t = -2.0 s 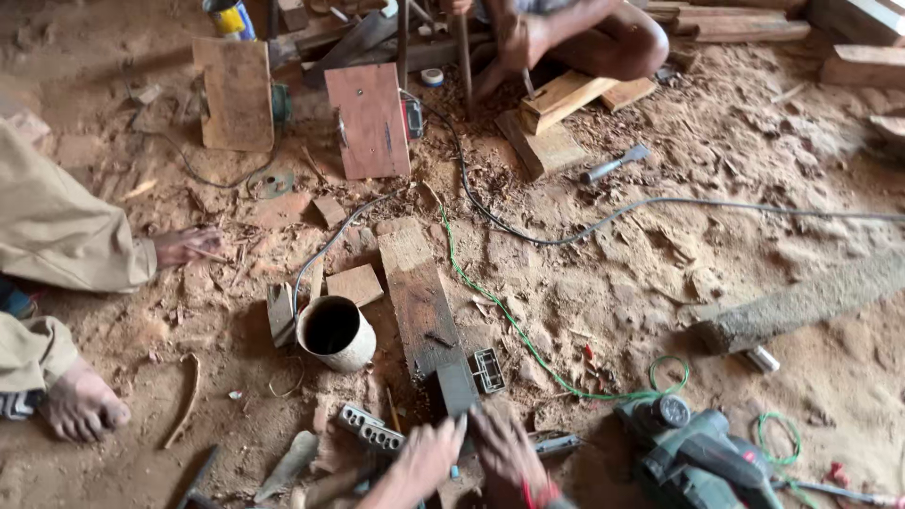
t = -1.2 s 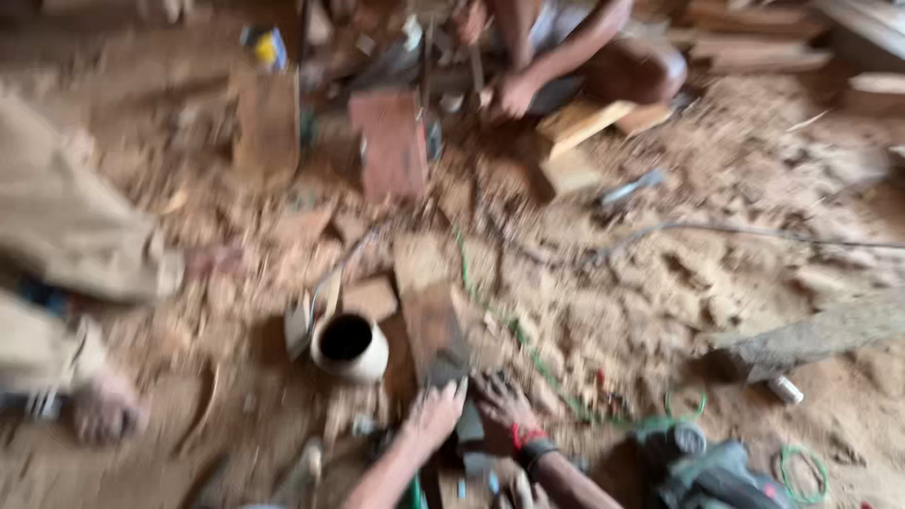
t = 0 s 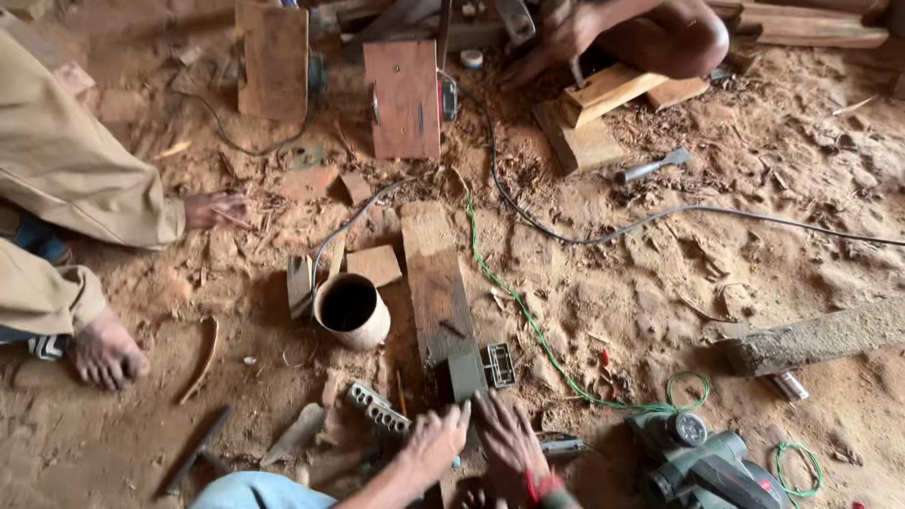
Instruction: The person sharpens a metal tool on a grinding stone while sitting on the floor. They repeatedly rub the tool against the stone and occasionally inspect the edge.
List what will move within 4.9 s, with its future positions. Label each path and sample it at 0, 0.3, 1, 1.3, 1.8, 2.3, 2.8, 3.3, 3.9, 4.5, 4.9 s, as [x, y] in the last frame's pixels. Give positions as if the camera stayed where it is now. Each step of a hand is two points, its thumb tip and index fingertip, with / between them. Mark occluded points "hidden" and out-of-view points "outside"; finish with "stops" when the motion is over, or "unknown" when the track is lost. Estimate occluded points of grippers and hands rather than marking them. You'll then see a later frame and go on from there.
wooden-handled metal chisel: [389, 454] [388, 424] [381, 432] [433, 368] [472, 484] outside outside [484, 507] [483, 488] stops
left hand: [444, 412]/[466, 390] [447, 399]/[467, 377] [445, 408]/[462, 381] [452, 349]/[455, 340] [489, 426]/[504, 420] [499, 443]/[511, 430] [503, 454]/[516, 444] [502, 442]/[499, 424] [501, 435]/[516, 431] [501, 439]/[515, 453] [501, 440]/[520, 438]
right hand: [477, 445]/[475, 400] [478, 447]/[480, 388] [476, 433]/[471, 394] [473, 361]/[497, 310] [514, 396]/[488, 384] [498, 404]/[493, 410] [500, 422]/[498, 427] [508, 417]/[494, 403] [515, 434]/[510, 417] [526, 412]/[518, 419] [535, 402]/[517, 417]

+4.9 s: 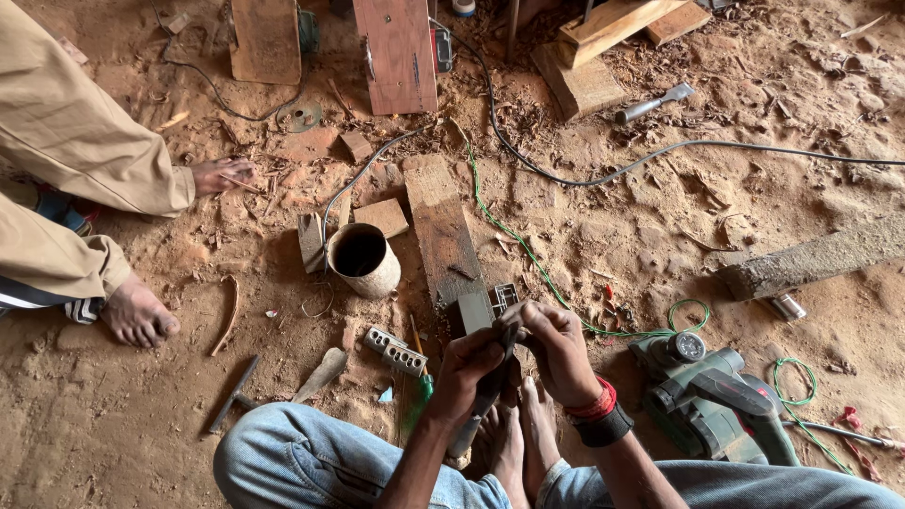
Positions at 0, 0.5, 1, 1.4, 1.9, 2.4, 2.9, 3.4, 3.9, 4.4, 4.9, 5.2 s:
wooden-handled metal chisel: [484, 394] [485, 396] [446, 333] [405, 338] [413, 350] [413, 350] [409, 342] [410, 321] [413, 318] [413, 316] [419, 311] [419, 361]
left hand: [500, 348]/[518, 345] [501, 349]/[518, 346] [486, 315]/[490, 307] [476, 320]/[468, 334] [481, 336]/[479, 341] [483, 338]/[476, 349] [483, 318]/[481, 319] [481, 308]/[482, 305] [482, 309]/[479, 310] [481, 307]/[479, 311] [486, 305]/[479, 314] [492, 348]/[482, 355]
right hand: [531, 311]/[514, 326] [503, 338]/[511, 336] [550, 299]/[541, 297] [522, 349]/[530, 323] [488, 376]/[496, 335] [487, 383]/[497, 329] [476, 369]/[490, 313] [484, 349]/[491, 303] [482, 351]/[490, 309] [486, 354]/[495, 310] [487, 355]/[497, 307] [492, 384]/[500, 333]

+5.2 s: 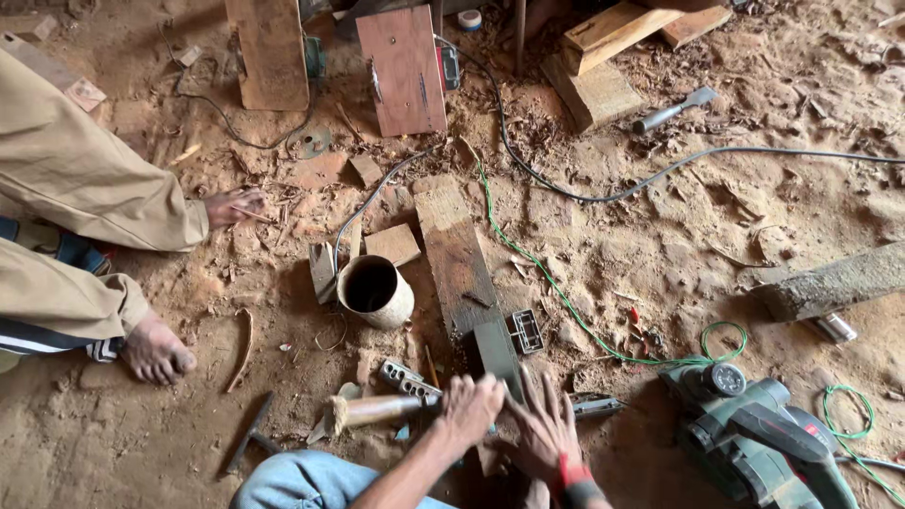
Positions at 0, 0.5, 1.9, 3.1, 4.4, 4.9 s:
wooden-handled metal chisel: [420, 403] [428, 379] [433, 411] [420, 424] [423, 407] [423, 407]
left hand: [497, 386]/[488, 392] [470, 350]/[470, 351] [476, 379]/[486, 367] [476, 394]/[495, 376] [481, 379]/[493, 356] [482, 382]/[493, 358]
right hand: [498, 427]/[504, 373] [509, 366]/[538, 317] [486, 429]/[494, 361] [497, 443]/[504, 382] [517, 404]/[506, 363] [521, 411]/[508, 370]

